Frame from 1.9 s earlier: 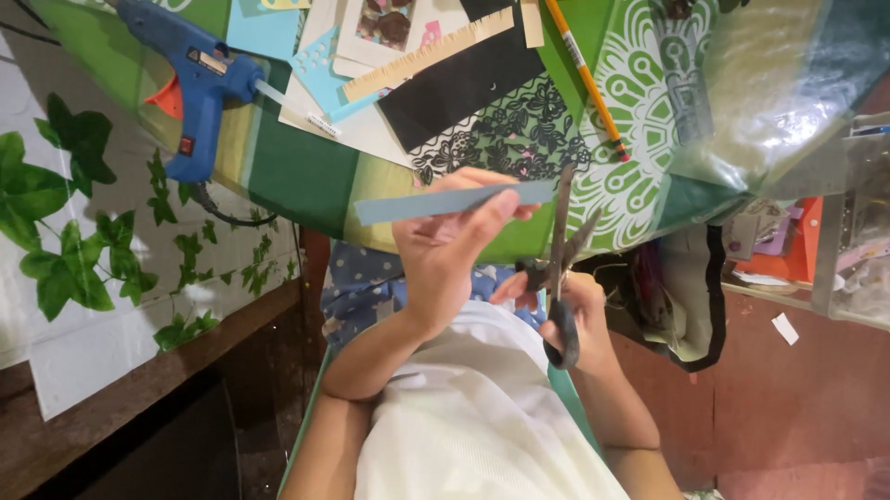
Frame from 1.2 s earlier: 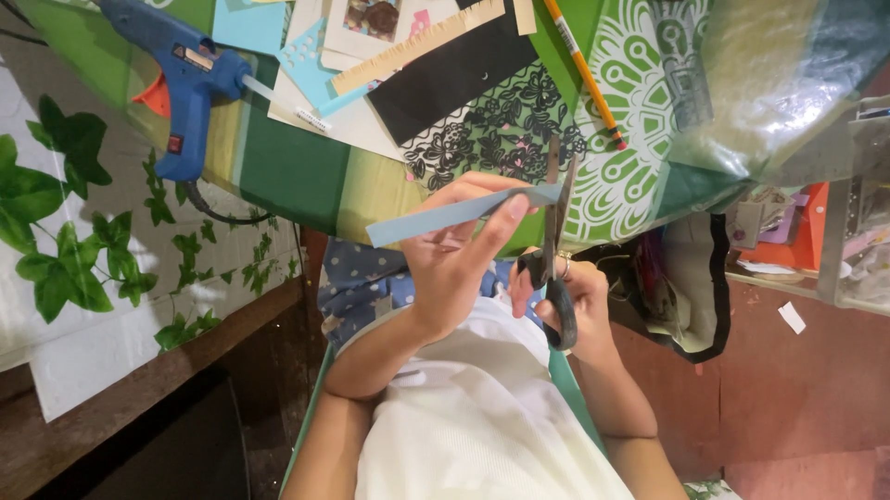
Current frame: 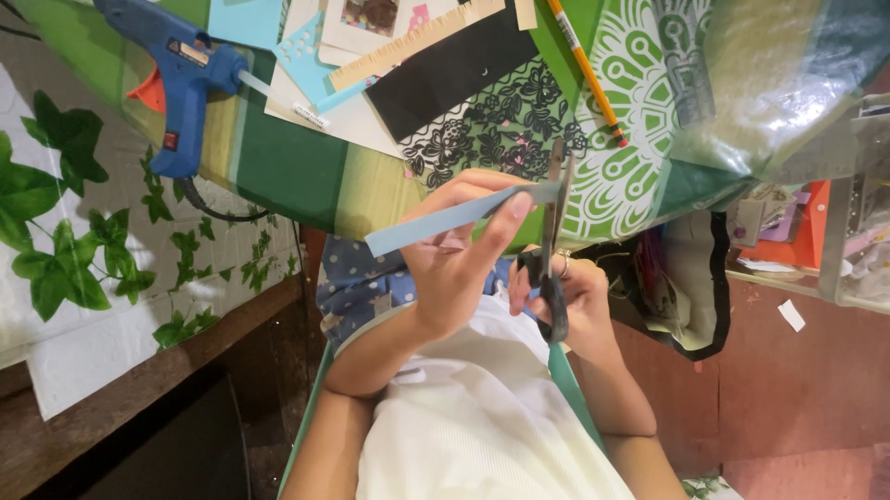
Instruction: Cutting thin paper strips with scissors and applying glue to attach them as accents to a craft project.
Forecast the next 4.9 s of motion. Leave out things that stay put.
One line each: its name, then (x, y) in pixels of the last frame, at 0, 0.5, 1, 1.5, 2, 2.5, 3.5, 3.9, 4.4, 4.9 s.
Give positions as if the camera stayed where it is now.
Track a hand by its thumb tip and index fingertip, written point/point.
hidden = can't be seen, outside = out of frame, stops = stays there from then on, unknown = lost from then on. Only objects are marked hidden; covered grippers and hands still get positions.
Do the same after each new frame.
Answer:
left hand: (537, 203)/(523, 218) (541, 206)/(529, 217) (537, 205)/(525, 220) (538, 205)/(526, 218) (536, 207)/(527, 221) (520, 210)/(515, 227) stops

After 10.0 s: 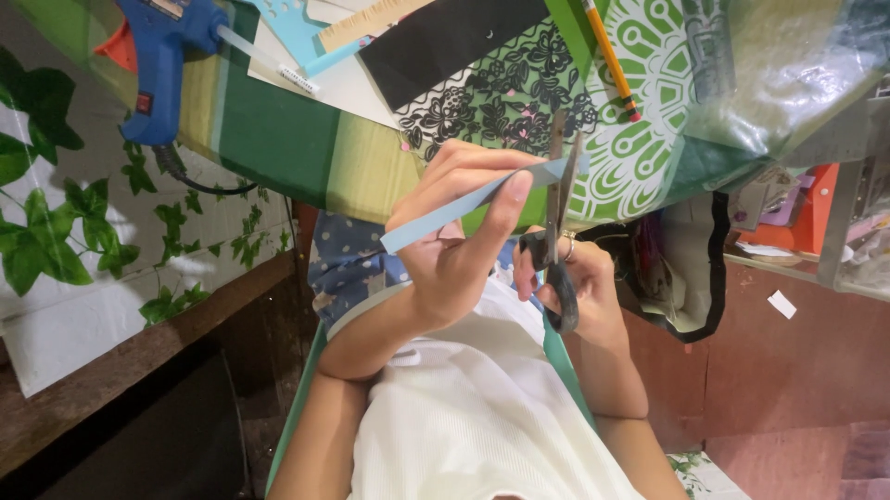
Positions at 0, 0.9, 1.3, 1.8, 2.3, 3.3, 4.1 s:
light blue paper strip: (481, 196) (484, 196) (486, 198) (490, 199) (486, 203) (492, 204) (497, 204)

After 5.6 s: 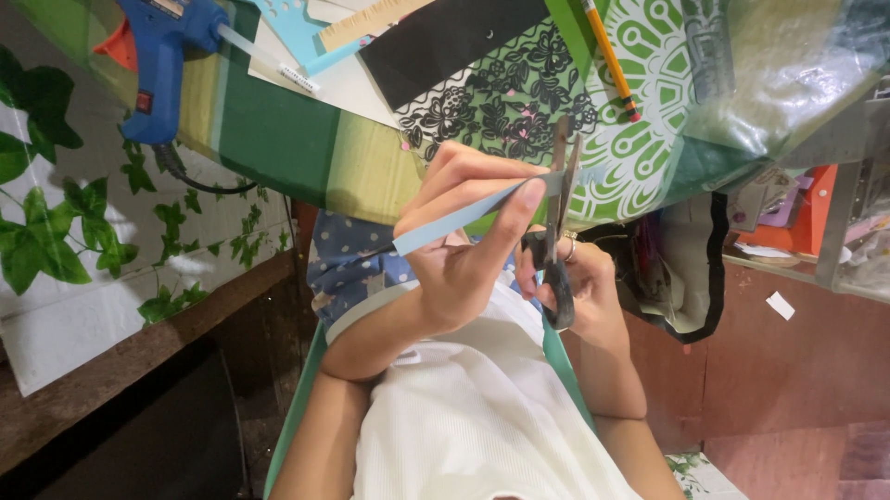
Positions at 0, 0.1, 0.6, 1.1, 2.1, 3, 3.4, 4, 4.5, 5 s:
light blue paper strip: (495, 201) (497, 202) (498, 200) (500, 198) (503, 201) (503, 186) (504, 185) (509, 182) (513, 181) (519, 185)

